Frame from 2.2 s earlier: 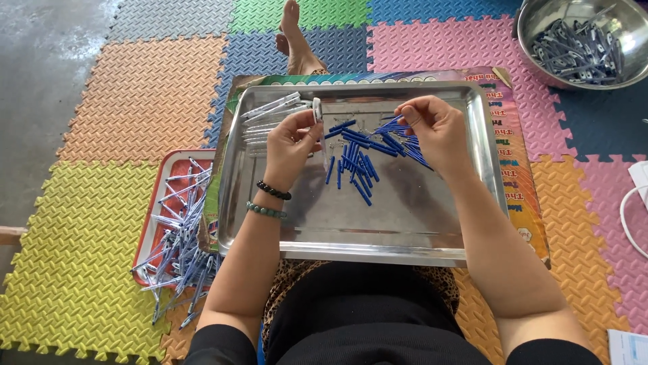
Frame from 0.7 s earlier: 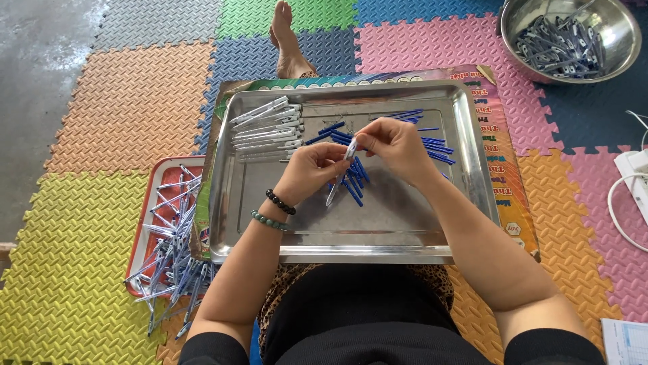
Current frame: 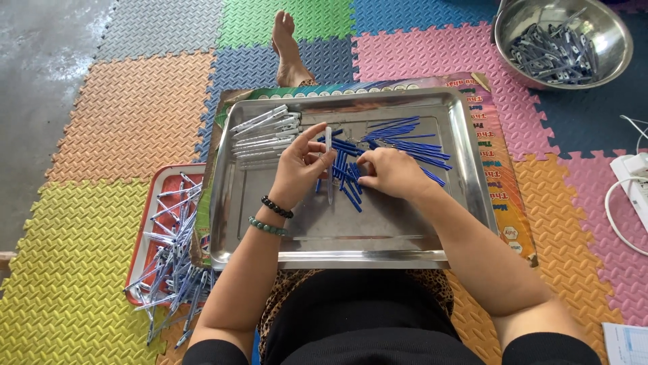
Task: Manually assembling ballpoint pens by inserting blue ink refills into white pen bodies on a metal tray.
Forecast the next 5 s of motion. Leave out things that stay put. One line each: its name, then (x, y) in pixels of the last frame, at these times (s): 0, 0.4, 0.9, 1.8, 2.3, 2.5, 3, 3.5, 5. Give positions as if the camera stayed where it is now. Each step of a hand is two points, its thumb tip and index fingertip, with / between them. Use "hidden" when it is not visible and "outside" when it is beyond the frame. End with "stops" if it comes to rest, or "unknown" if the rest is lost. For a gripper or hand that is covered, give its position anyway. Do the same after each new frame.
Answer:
white and clear pen body: (329, 165) (324, 179) (324, 179) (331, 187) (334, 186) (335, 187) (337, 184) (337, 185) (346, 168)
short blue pen plunger: hidden hidden (362, 148) (367, 136) (358, 143) (360, 140) (364, 134) (362, 137) (370, 132)
left hand: (333, 153)/(325, 127) (337, 164)/(336, 143) (336, 157)/(339, 142) (344, 167)/(352, 151) (344, 166)/(350, 151) (346, 169)/(350, 152) (347, 167)/(350, 153) (346, 165)/(348, 152) (345, 175)/(349, 161)
right hand: (365, 179)/(360, 166) (369, 173)/(371, 170) (365, 150)/(359, 145) (363, 135)/(362, 131) (358, 143)/(356, 134) (356, 147)/(357, 126) (357, 148)/(358, 116) (351, 152)/(354, 120) (379, 118)/(372, 117)

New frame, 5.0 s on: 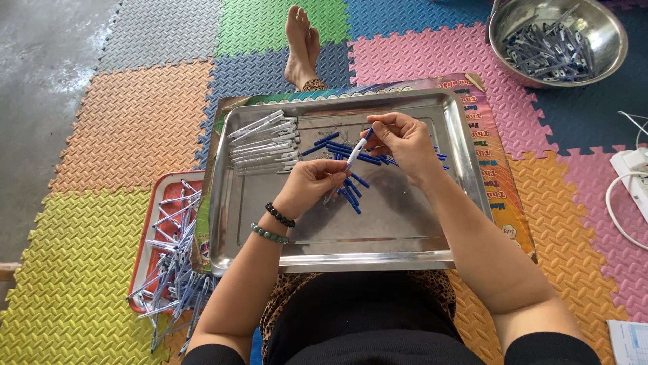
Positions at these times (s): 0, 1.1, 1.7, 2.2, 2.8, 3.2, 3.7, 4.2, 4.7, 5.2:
white and clear pen body: (344, 170) (344, 169) (314, 138) (154, 203) hidden hidden hidden hidden hidden hidden
white and clear pen body: (266, 170) (266, 170) (266, 170) (266, 170) (266, 170) (266, 170) (280, 169) (280, 170) (280, 163) (345, 178)
left hand: (344, 178)/(347, 164) (341, 176)/(345, 163) (313, 149)/(311, 137) (157, 204)/(150, 203) (153, 210)/(131, 205) (281, 161)/(283, 155) (293, 171)/(292, 165) (298, 170)/(297, 170) (296, 172)/(297, 163) (345, 150)/(346, 136)
right hand: (376, 121)/(369, 120) (365, 134)/(360, 138) (372, 139)/(374, 136) (363, 146)/(364, 147) (362, 149)/(363, 148) (363, 152)/(364, 149) (363, 154)/(361, 148) (363, 154)/(357, 146) (364, 148)/(356, 139) (363, 137)/(362, 134)

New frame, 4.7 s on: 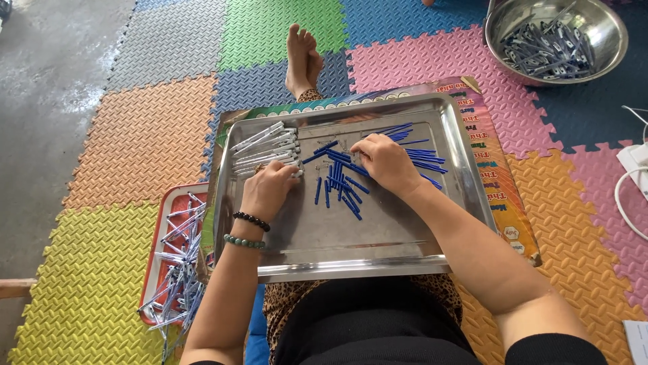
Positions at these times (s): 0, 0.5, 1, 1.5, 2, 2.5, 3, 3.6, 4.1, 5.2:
white and clear pen body: (277, 174) (339, 187) (343, 195) (340, 194) (339, 194) (339, 195) (339, 199) (342, 205) (342, 204) (342, 198)
thin blue ink refill: hidden hidden hidden hidden hidden (399, 149) (356, 156) (355, 165) (349, 169) hidden
left hand: (295, 182)/(295, 173) (339, 159)/(340, 145) (343, 168)/(343, 157) (341, 168)/(341, 157) (337, 164)/(341, 153) (336, 165)/(339, 154) (340, 170)/(344, 159) (347, 177)/(351, 167) (345, 175)/(350, 163) (335, 169)/(337, 158)
right hand: (360, 155)/(351, 147) (357, 145)/(356, 142) (349, 155)/(349, 151) (348, 156)/(349, 156) (402, 143)/(401, 142) (402, 146)/(403, 147) (359, 156)/(358, 151) (356, 160)/(351, 152) (354, 152)/(341, 143) (363, 165)/(368, 163)

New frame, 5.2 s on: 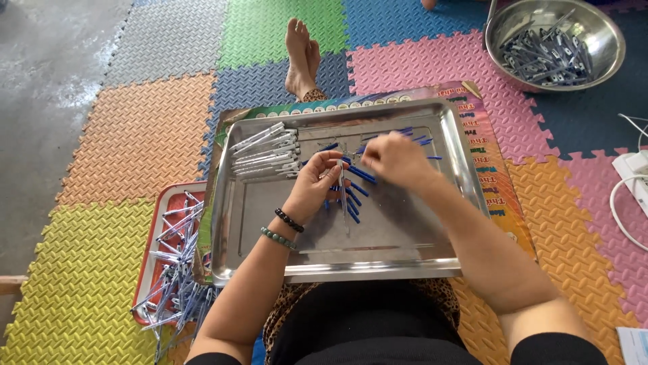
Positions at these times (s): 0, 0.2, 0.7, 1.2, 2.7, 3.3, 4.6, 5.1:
white and clear pen body: (343, 195) (342, 195) (342, 195) (337, 188) (233, 125) (349, 192) (357, 173) (358, 169)
short blue pen plunger: hidden hidden (359, 172) (370, 148) (382, 126) (366, 145) (380, 132) (377, 134)
left hand: (337, 166)/(339, 155) (337, 166)/(339, 158) (340, 167)/(343, 158) (329, 158)/(333, 145) (201, 112)/(188, 96) (352, 171)/(353, 156) (352, 181)/(356, 173) (349, 180)/(354, 172)
right hand: (366, 163)/(371, 161) (363, 177)/(367, 169) (367, 173)/(369, 170) (361, 150)/(363, 145) (381, 121)/(386, 115) (363, 138)/(367, 130) (390, 118)/(385, 116) (384, 124)/(376, 127)

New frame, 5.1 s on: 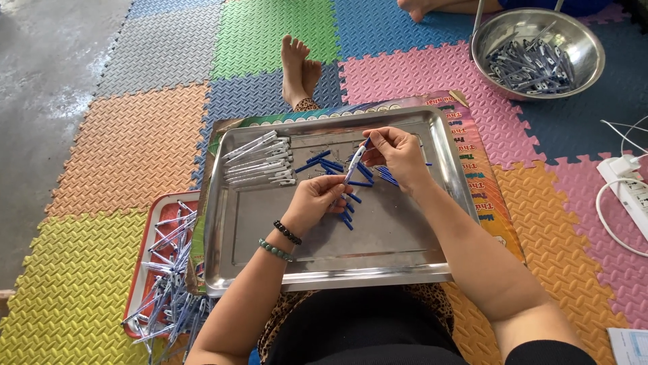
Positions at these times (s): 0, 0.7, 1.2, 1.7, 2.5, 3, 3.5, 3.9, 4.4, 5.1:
white and clear pen body: (348, 176) (346, 176) (327, 163) (338, 175) stops
short blue pen plunger: (367, 142) (363, 146) (324, 128) (343, 145) stops
left hand: (341, 187)/(345, 179) (341, 187)/(345, 179) (329, 174)/(330, 160) (339, 189)/(336, 176) stops
right hand: (373, 131)/(365, 135) (366, 139)/(360, 142) (375, 136)/(382, 151) (360, 173)/(357, 163) (366, 167)/(367, 167) (368, 166)/(371, 166) (368, 172)/(363, 167) stops

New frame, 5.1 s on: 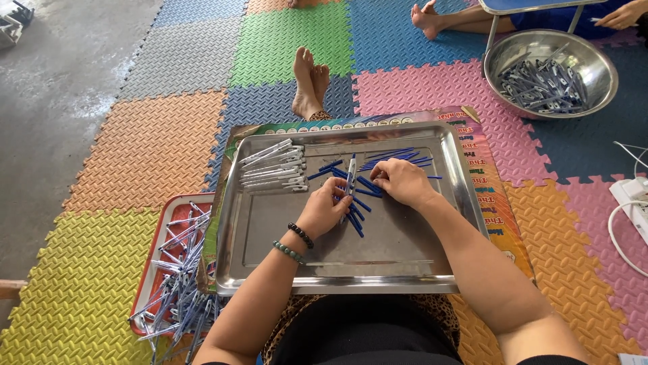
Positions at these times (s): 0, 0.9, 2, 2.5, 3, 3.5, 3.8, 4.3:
white and clear pen body: (348, 187) (139, 203) hidden hidden hidden hidden hidden hidden
white and clear pen body: hidden hidden hidden hidden (275, 153) (274, 154) (312, 154) (356, 209)
short blue pen plunger: (354, 155) (97, 197) hidden hidden hidden hidden hidden hidden
left hand: (349, 199)/(346, 185) (148, 198)/(156, 191) (246, 176)/(251, 164) (278, 169)/(285, 143) (274, 164)/(280, 149) (281, 163)/(279, 155) (321, 155)/(315, 135) (360, 204)/(354, 174)
right hand: (378, 182)/(373, 178) (382, 181)/(374, 176) (364, 176)/(363, 171) (358, 186)/(355, 180) (358, 191)/(355, 186) (359, 184)/(356, 182) (350, 199)/(347, 197) (364, 173)/(361, 168)

